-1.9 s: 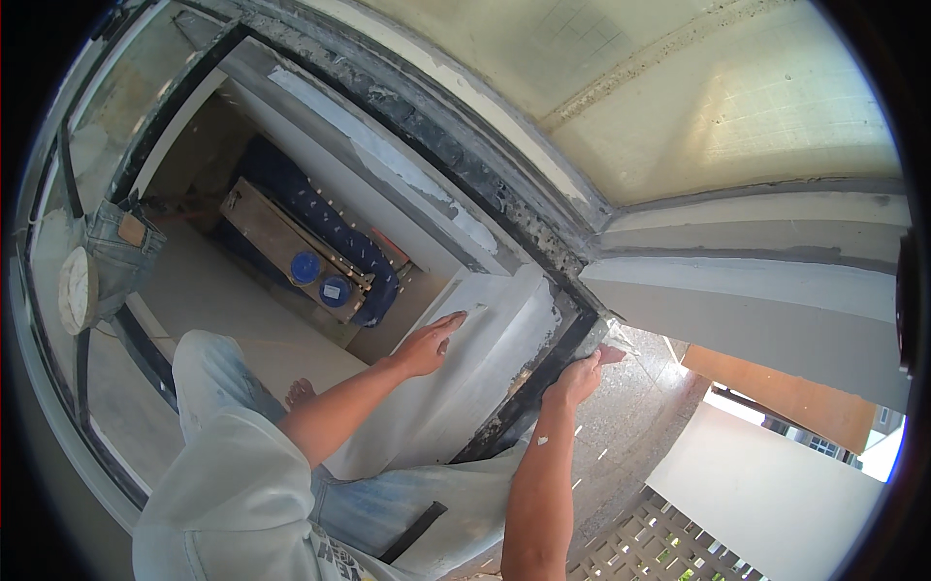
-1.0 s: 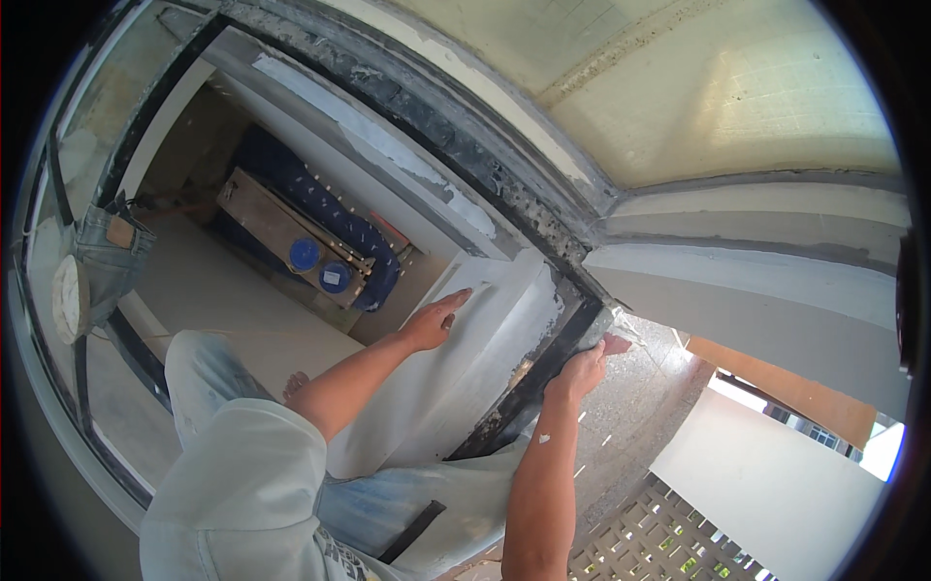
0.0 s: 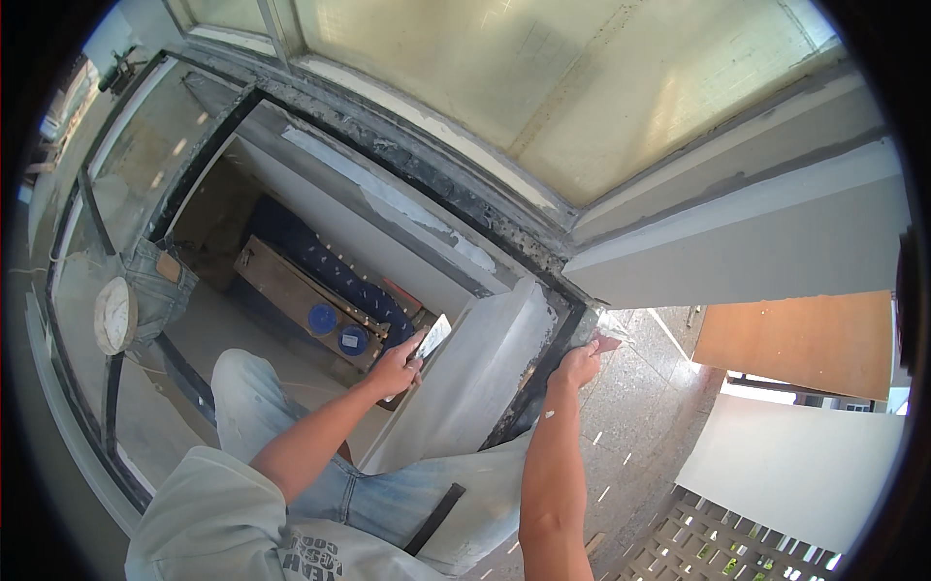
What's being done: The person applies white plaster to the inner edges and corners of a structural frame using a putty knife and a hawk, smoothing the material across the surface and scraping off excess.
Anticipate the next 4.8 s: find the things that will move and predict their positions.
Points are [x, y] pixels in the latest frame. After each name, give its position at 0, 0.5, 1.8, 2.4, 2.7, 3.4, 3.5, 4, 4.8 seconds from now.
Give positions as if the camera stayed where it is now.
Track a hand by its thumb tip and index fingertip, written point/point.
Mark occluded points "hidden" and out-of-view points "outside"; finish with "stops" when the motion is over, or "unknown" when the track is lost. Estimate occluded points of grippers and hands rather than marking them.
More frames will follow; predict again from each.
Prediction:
metal putty knife: [426, 347] [389, 383] [410, 440] [376, 417] [388, 493] [382, 500] [388, 496] [388, 441] [487, 319]
wide red plaster scraper (hawk): [608, 336] [618, 365] [513, 459] [576, 473] [582, 460] [537, 518] [538, 511] [614, 405] [630, 379]
left hand: [416, 362]/[425, 337] [394, 390]/[410, 378] [415, 461]/[424, 451] [367, 436]/[384, 420] [384, 506]/[405, 490] [386, 516]/[401, 496] [386, 513]/[399, 492] [382, 468]/[402, 455] [489, 334]/[495, 300]
right hand: [594, 340]/[584, 339] [603, 382]/[595, 373] [544, 481]/[553, 441] [587, 505]/[615, 458] [571, 485]/[583, 460] [550, 551]/[547, 517] [545, 540]/[545, 511] [622, 432]/[627, 405] [643, 405]/[635, 374]

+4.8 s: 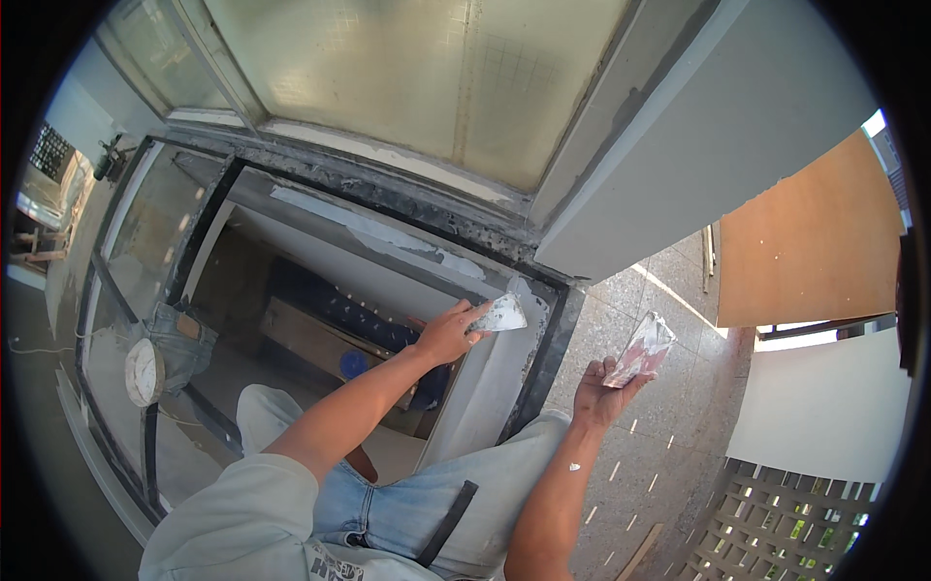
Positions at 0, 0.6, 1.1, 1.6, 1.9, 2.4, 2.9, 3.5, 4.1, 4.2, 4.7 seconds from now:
metal putty knife: [486, 321] [510, 306] [512, 336] [505, 297] [507, 298] [505, 320] [489, 307] [492, 323] [505, 304] [500, 307] [484, 319]
left hand: [490, 334]/[491, 302] [513, 318]/[507, 289] [507, 348]/[502, 318] [512, 317]/[496, 287] [514, 316]/[496, 288] [510, 340]/[494, 313] [487, 318]/[489, 307] [479, 339]/[493, 316] [499, 319]/[511, 292] [492, 328]/[504, 301] [483, 342]/[484, 312]

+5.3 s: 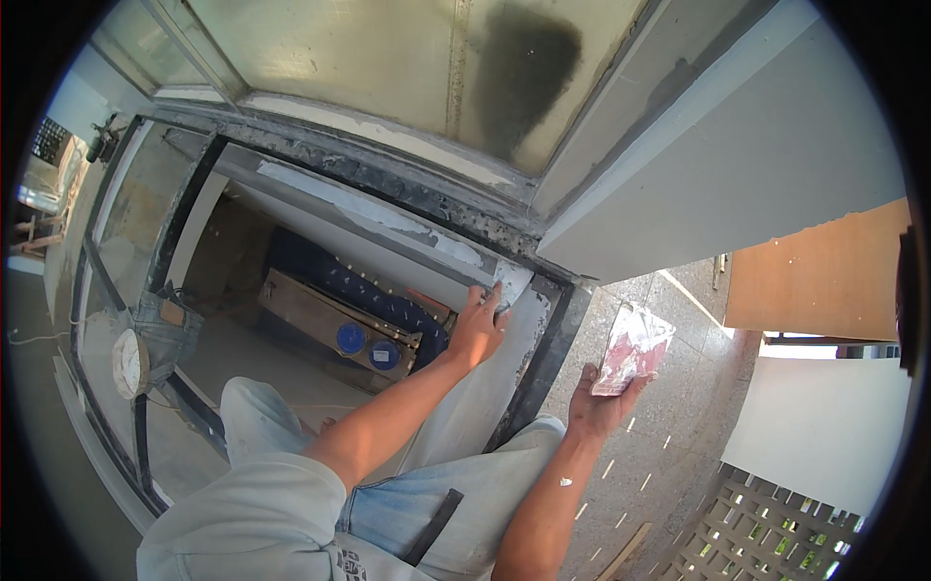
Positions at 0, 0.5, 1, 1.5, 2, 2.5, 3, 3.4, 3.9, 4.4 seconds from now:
metal putty knife: [500, 292] [503, 292] [500, 297] [465, 310] [489, 299] [409, 367] [377, 379] [346, 402] [312, 386] [388, 362]
wide red plaster scraper (hawk): [633, 350] [633, 351] [630, 349] [625, 345] [629, 348] [626, 338] [568, 341] [407, 378] [355, 356] [292, 342]
left hand: [506, 315]/[496, 284] [506, 315]/[497, 286] [503, 320]/[494, 292] [470, 331]/[460, 305] [485, 311]/[494, 292] [408, 383]/[418, 368] [378, 387]/[405, 385] [349, 417]/[373, 412] [308, 399]/[324, 388] [274, 381]/[256, 332]
right hand: [648, 373]/[643, 347] [650, 375]/[642, 347] [649, 374]/[639, 345] [647, 374]/[636, 345] [649, 374]/[638, 344] [647, 366]/[640, 338] [581, 365]/[571, 347] [398, 402]/[381, 403] [314, 452]/[319, 434] [363, 429]/[369, 403]

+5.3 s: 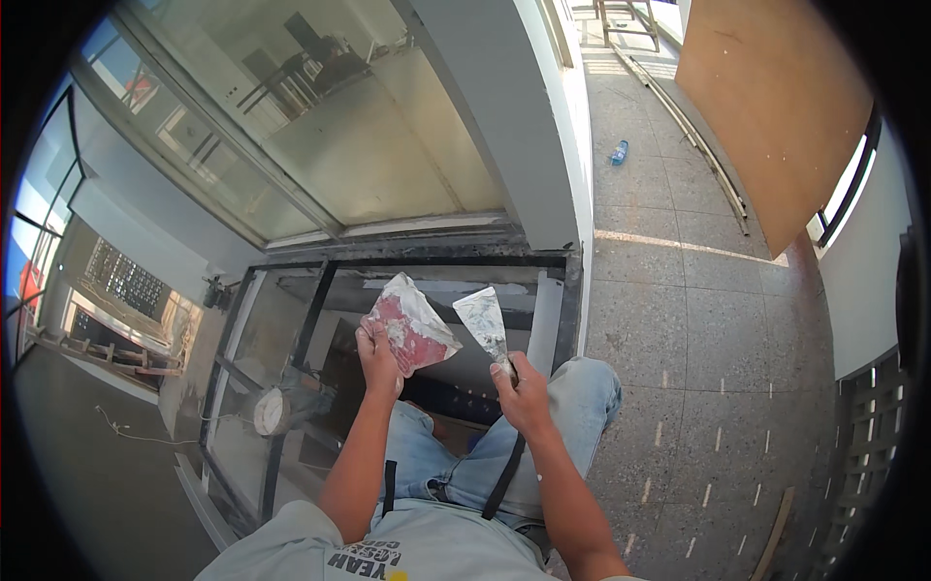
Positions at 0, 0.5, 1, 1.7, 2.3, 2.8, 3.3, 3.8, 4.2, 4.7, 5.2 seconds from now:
metal putty knife: [492, 337] [489, 373] [455, 352] [474, 358] [467, 336] [465, 392] [466, 328] [480, 342] [460, 358] [430, 353] [422, 345]
wide red plaster scraper (hawk): [409, 325] [409, 311] [402, 328] [382, 321] [429, 353] [396, 327] [425, 358] [336, 300] [349, 309] [341, 341] [390, 382]
left hand: [379, 322]/[386, 320] [384, 316]/[379, 310] [388, 333]/[378, 325] [353, 321]/[358, 313] [407, 329]/[421, 321] [365, 313]/[383, 301] [413, 322]/[428, 319] [320, 308]/[321, 285] [343, 330]/[332, 307] [341, 358]/[337, 334] [376, 380]/[383, 365]
right hand: [500, 365]/[506, 363] [498, 397]/[506, 387] [466, 375]/[472, 370] [492, 376]/[494, 377] [495, 358]/[480, 329] [502, 406]/[481, 379] [489, 362]/[473, 326] [488, 368]/[481, 374] [471, 378]/[470, 392] [439, 366]/[442, 383] [424, 367]/[427, 366]

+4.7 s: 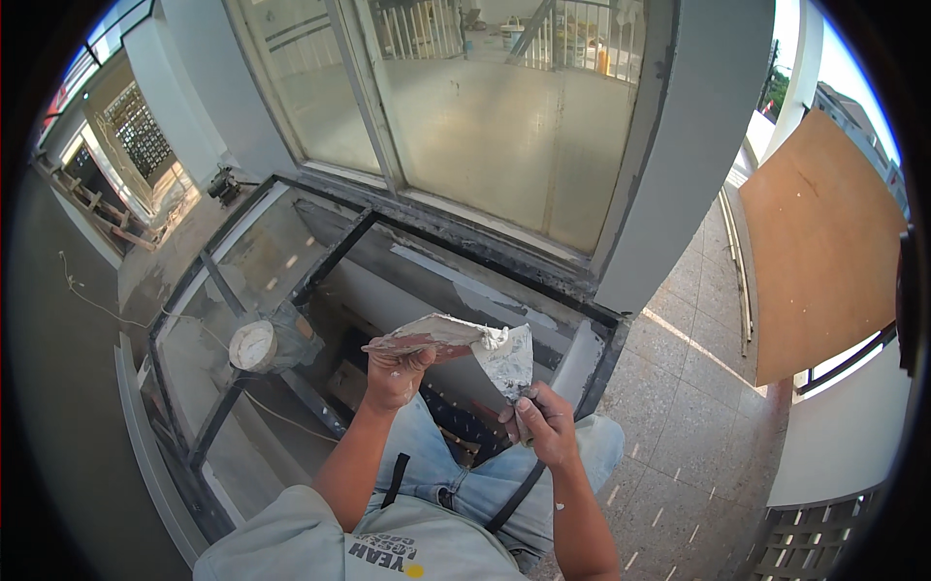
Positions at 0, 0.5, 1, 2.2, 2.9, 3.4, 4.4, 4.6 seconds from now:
metal putty knife: [514, 381] [521, 375] [505, 381] [436, 364] [474, 380] [450, 347] [491, 372] [544, 399]
wide red plaster scraper (hawk): [432, 337] [441, 385] [407, 353] [250, 391] [263, 368] [275, 392] [366, 393] [388, 389]
round tub of white plaster: [255, 347] [255, 347] [255, 347] [255, 347] [255, 347] [260, 356] [438, 344] [468, 350]
left hand: [426, 356]/[429, 328] [427, 379]/[435, 363] [387, 349]/[400, 335] [233, 399]/[244, 397] [260, 370]/[272, 367] [258, 383]/[268, 385] [372, 351]/[398, 359] [404, 346]/[427, 357]
right hand: [521, 398]/[514, 412] [519, 398]/[514, 395] [518, 404]/[509, 377] [457, 385]/[441, 356] [483, 399]/[482, 382] [467, 375]/[465, 345] [528, 394]/[513, 380] [579, 420]/[567, 409]

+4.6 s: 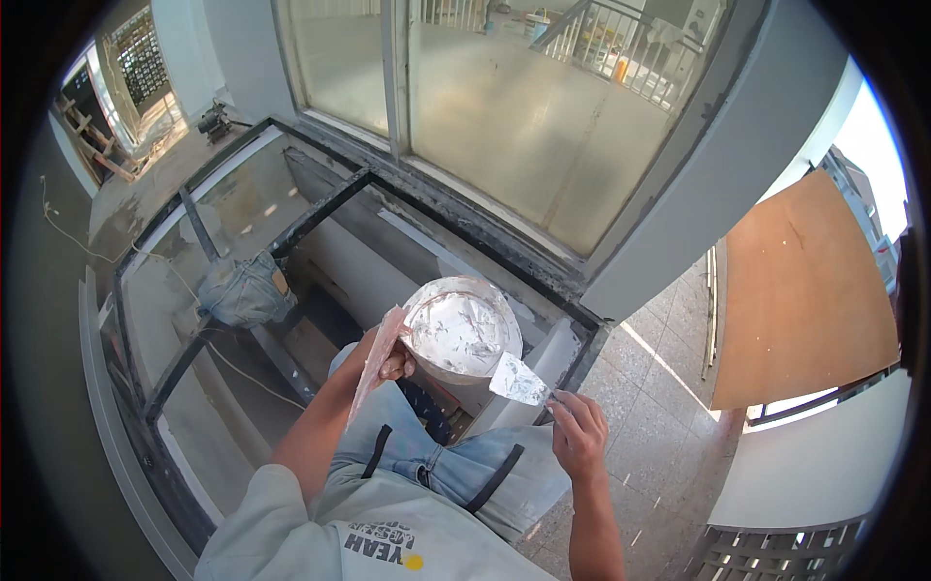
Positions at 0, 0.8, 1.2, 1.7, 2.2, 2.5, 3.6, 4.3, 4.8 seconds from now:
metal putty knife: [534, 391] [518, 553] [744, 497] [726, 574] outside outside outside outside outside
wide red plaster scraper (hawk): [375, 360] [655, 337] [837, 276] [778, 349] [774, 468] [793, 545] hidden hidden hidden
round tub of white plaster: [461, 330] [706, 367] [827, 332] [816, 394] [798, 522] outside hidden hidden hidden
left hand: [398, 317]/[419, 331] [697, 328]/[679, 337] [842, 314]/[829, 308] [791, 349]/[779, 364] [775, 490]/[769, 493] [773, 579]/[769, 577] unknown
right hand: [564, 415]/[557, 403] [511, 557]/[515, 556] [723, 508]/[725, 506] outside outside outside outside outside outside

